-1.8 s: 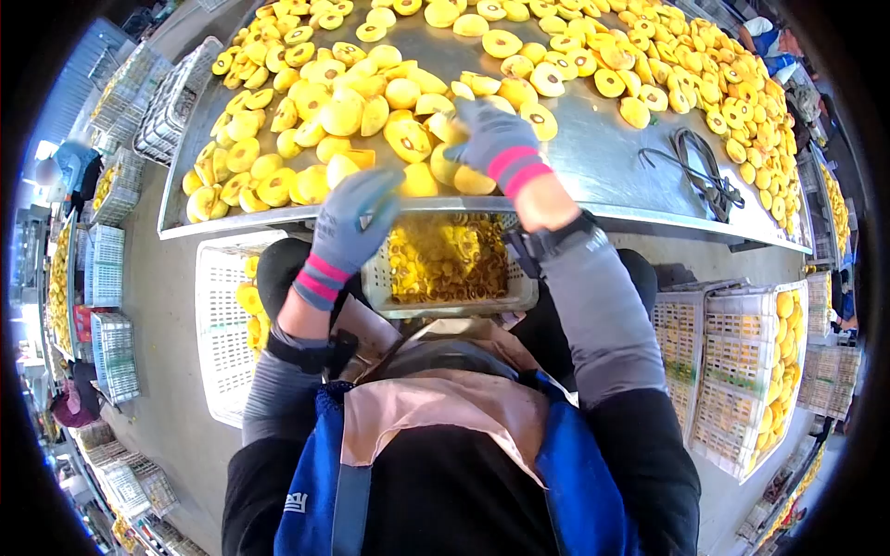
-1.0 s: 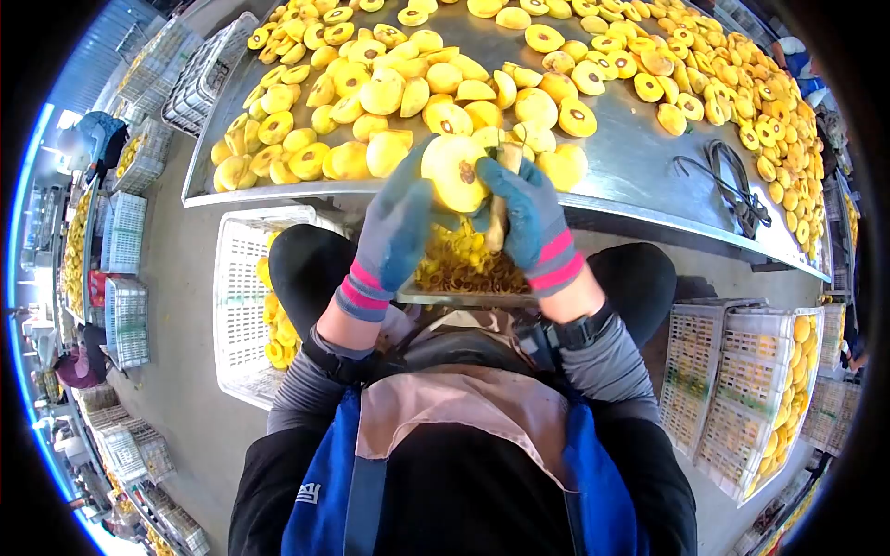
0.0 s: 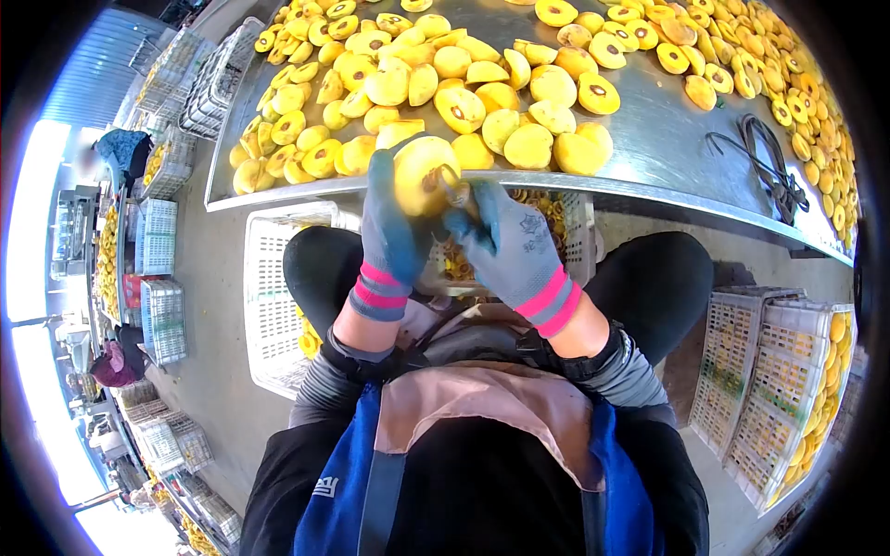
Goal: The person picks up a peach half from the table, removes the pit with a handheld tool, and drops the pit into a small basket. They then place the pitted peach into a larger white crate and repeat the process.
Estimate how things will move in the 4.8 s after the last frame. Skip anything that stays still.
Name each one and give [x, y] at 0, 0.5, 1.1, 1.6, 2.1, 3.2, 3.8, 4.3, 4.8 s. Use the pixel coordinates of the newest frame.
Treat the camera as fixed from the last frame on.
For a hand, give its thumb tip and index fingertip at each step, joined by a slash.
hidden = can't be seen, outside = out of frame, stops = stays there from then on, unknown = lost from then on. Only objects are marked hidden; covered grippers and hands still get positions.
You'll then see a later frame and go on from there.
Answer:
wooden-handled pitting tool: [460, 195] [468, 189] [465, 192] [461, 204] [461, 216] [462, 237] [469, 234] [474, 232] [456, 187]
yellow peach half: [424, 175] [438, 168] [439, 175] [447, 183] [455, 188] [457, 206] [289, 239] hidden hidden
yellow peach half: [398, 135] [398, 135] [398, 135] [398, 135] [398, 135] [398, 135] [398, 135] [396, 148] [419, 166]
left hand: [430, 186]/[420, 150] [408, 180]/[413, 136] [419, 187]/[418, 143] [411, 152]/[432, 134] [449, 181]/[449, 156] [437, 184]/[458, 178] [294, 241]/[277, 217] [407, 173]/[375, 130] [438, 171]/[423, 124]
right hand: [452, 223]/[464, 196] [463, 210]/[468, 193] [459, 217]/[466, 195] [454, 227]/[457, 206] [458, 249]/[459, 242] [468, 238]/[462, 229] [496, 268]/[511, 256] [472, 246]/[486, 236] [457, 211]/[464, 185]

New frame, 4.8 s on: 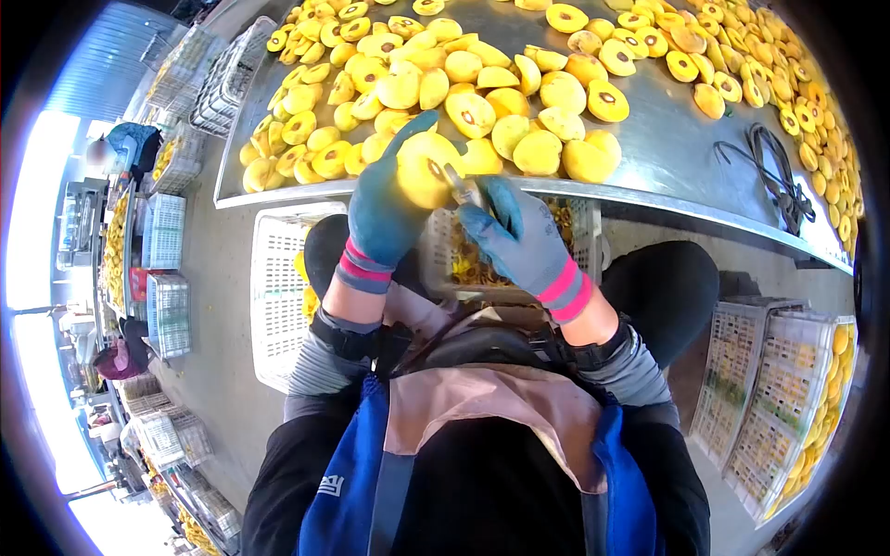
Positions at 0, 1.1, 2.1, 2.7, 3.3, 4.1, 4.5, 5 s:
wooden-handled pitting tool: [464, 192] [480, 206] [485, 214] [493, 213] [486, 228] [508, 236] [510, 248] [474, 244]
yellow peach half: [428, 170] [460, 191] [468, 197] [473, 196] [464, 200] [352, 220] [315, 307] hidden
left hand: [447, 176]/[434, 129] [469, 184]/[469, 147] [481, 188]/[475, 158] [440, 156]/[470, 141] [481, 195]/[481, 180] [364, 217]/[339, 183] [291, 308]/[299, 305] [281, 223]/[280, 215]
right hand: [465, 215]/[473, 190] [481, 233]/[484, 208] [486, 246]/[488, 217] [487, 226]/[488, 228] [481, 242]/[487, 226] [500, 244]/[515, 230] [501, 257]/[511, 241] [469, 259]/[479, 248]

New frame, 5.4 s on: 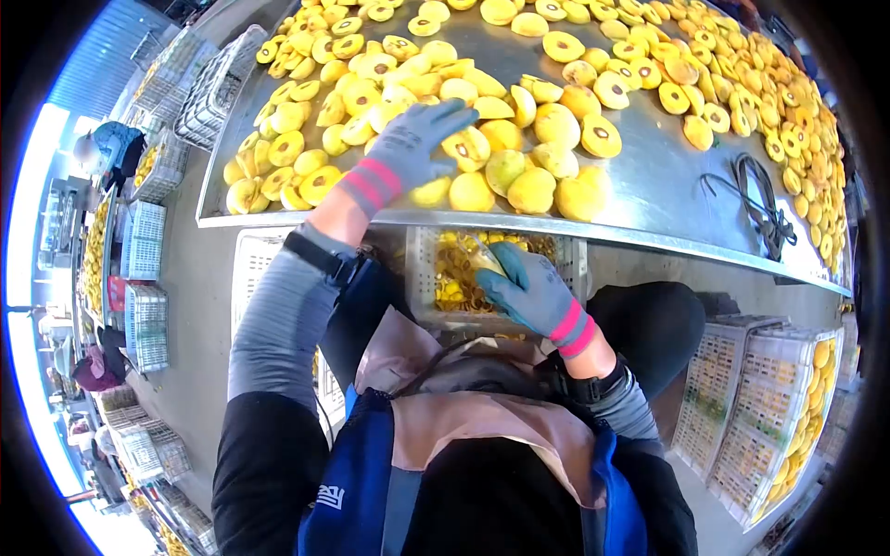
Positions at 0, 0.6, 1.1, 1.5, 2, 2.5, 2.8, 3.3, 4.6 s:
wooden-handled pitting tool: [488, 260] [509, 201] [507, 217] [499, 232] [500, 240] [498, 252] [495, 254] [497, 274] [511, 295]
yellow peach half: [466, 146] [473, 182] [481, 199] [480, 216] [469, 213] [480, 216] [478, 218] [484, 246] [280, 271]
left hand: [447, 154]/[460, 115] [483, 190]/[483, 145] [482, 192]/[485, 160] [499, 207]/[503, 182] [472, 206]/[475, 179] [481, 221]/[489, 195] [485, 218]/[485, 199] [486, 240]/[490, 218] [260, 263]/[273, 245]
right hand: [480, 280]/[486, 254] [500, 224]/[511, 208] [497, 239]/[515, 227] [495, 253]/[510, 243] [500, 255]/[495, 264] [498, 276]/[496, 277] [496, 269]/[503, 258] [496, 285]/[495, 280] [518, 309]/[521, 302]

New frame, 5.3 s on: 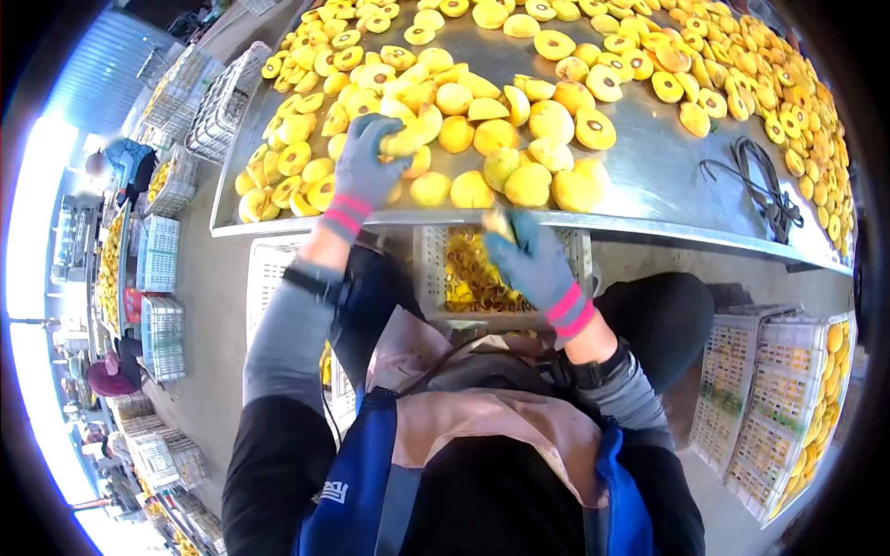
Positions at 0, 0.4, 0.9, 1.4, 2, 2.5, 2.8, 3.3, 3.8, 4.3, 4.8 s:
wooden-handled pitting tool: [498, 225] [526, 208] [500, 238] [503, 223] [508, 220] [505, 234] [501, 237] [498, 236] [497, 241] [493, 248] [509, 253]
yellow peach half: [398, 139] [470, 209] [478, 222] [469, 209] [480, 211] [485, 217] [476, 221] [474, 217] [477, 215] [473, 215] [454, 233]
left hand: [408, 160]/[400, 128] [420, 184]/[427, 161] [472, 221]/[469, 187] [469, 213]/[452, 172] [456, 217]/[456, 178] [472, 215]/[468, 180] [478, 216]/[478, 178] [465, 207]/[458, 177] [470, 205]/[470, 180] [480, 213]/[480, 192] [460, 231]/[454, 201]
right hand: [482, 248]/[490, 231] [491, 232]/[493, 205] [480, 255]/[499, 234] [496, 251]/[510, 217] [498, 250]/[513, 212] [501, 259]/[513, 224] [495, 260]/[505, 232] [494, 262]/[504, 231] [496, 267]/[501, 240] [499, 264]/[508, 247] [522, 270]/[508, 248]

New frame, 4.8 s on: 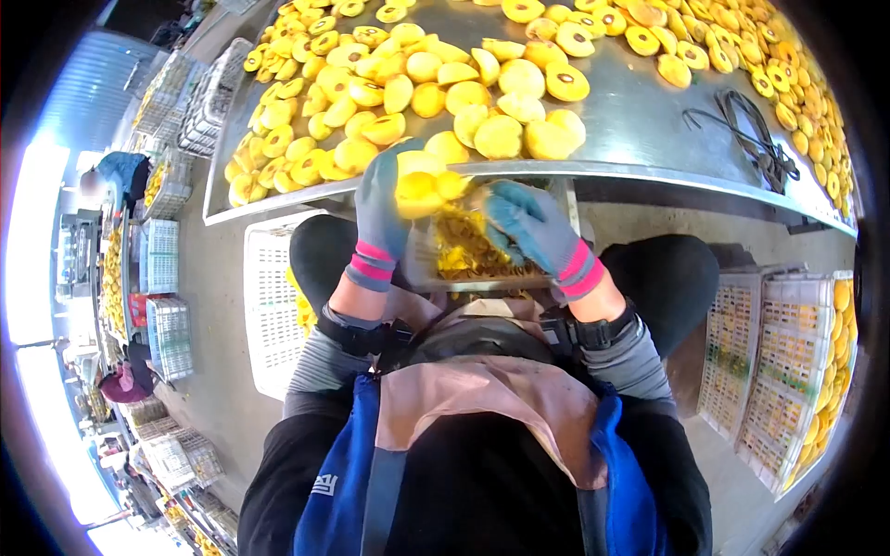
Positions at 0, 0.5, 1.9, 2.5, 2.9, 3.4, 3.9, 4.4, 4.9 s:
wooden-handled pitting tool: [477, 199] [475, 237] [455, 237] [457, 196] [495, 124] [498, 139] [458, 163] [462, 166] [463, 176]
yellow peach half: [421, 185] [251, 256] [272, 257] hidden hidden hidden hidden hidden hidden
yellow peach half: [366, 93] [366, 93] [366, 93] [388, 79] [453, 119] [435, 163] [423, 157] [427, 156] [441, 157]
left hand: [426, 182]/[419, 154] [233, 236]/[252, 228] [263, 223]/[260, 215] [405, 100]/[391, 74] [443, 147]/[451, 100] [444, 173]/[435, 140] [427, 169]/[415, 130] [422, 163]/[404, 124] [424, 151]/[423, 129]
right hand: [490, 214]/[477, 196] [470, 250]/[478, 238] [450, 254]/[462, 234] [451, 207]/[465, 191] [460, 134]/[472, 132] [469, 160]/[486, 133] [456, 189]/[462, 172] [460, 189]/[463, 172] [463, 194]/[468, 177]

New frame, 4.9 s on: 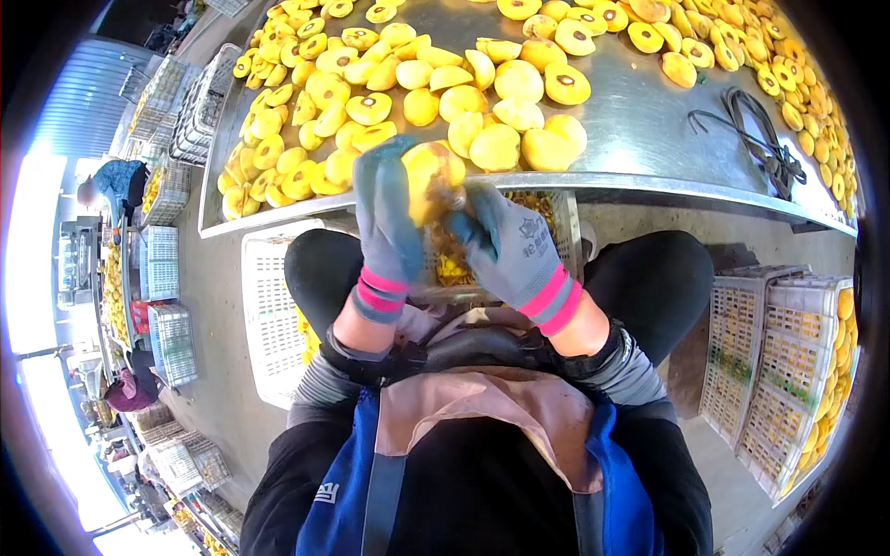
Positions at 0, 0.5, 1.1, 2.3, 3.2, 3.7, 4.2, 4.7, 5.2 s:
wooden-handled pitting tool: [456, 200] [451, 208] [458, 226] [479, 221] [467, 204] [461, 212] [464, 178] [449, 159] [456, 177]
yellow peach half: [431, 179] [425, 185] [428, 205] hidden hidden hidden hidden hidden hidden
yellow peach half: hidden hidden hidden [446, 153] [278, 223] hidden hidden hidden hidden
yellow peach half: [369, 107] [369, 107] [369, 107] [369, 107] [369, 107] [369, 107] [388, 96] [419, 150] [434, 163]
left hand: [413, 176]/[411, 151] [431, 178]/[426, 152] [443, 199]/[438, 167] [453, 168]/[436, 138] [297, 225]/[270, 196] [330, 125]/[317, 114] [396, 103]/[381, 83] [424, 148]/[411, 104] [437, 172]/[434, 129]
right hand: [456, 220]/[461, 200] [449, 227]/[454, 213] [460, 236]/[460, 226] [472, 234]/[482, 215] [457, 226]/[465, 193] [454, 231]/[460, 198] [454, 199]/[465, 165] [440, 182]/[452, 146] [457, 199]/[461, 169]

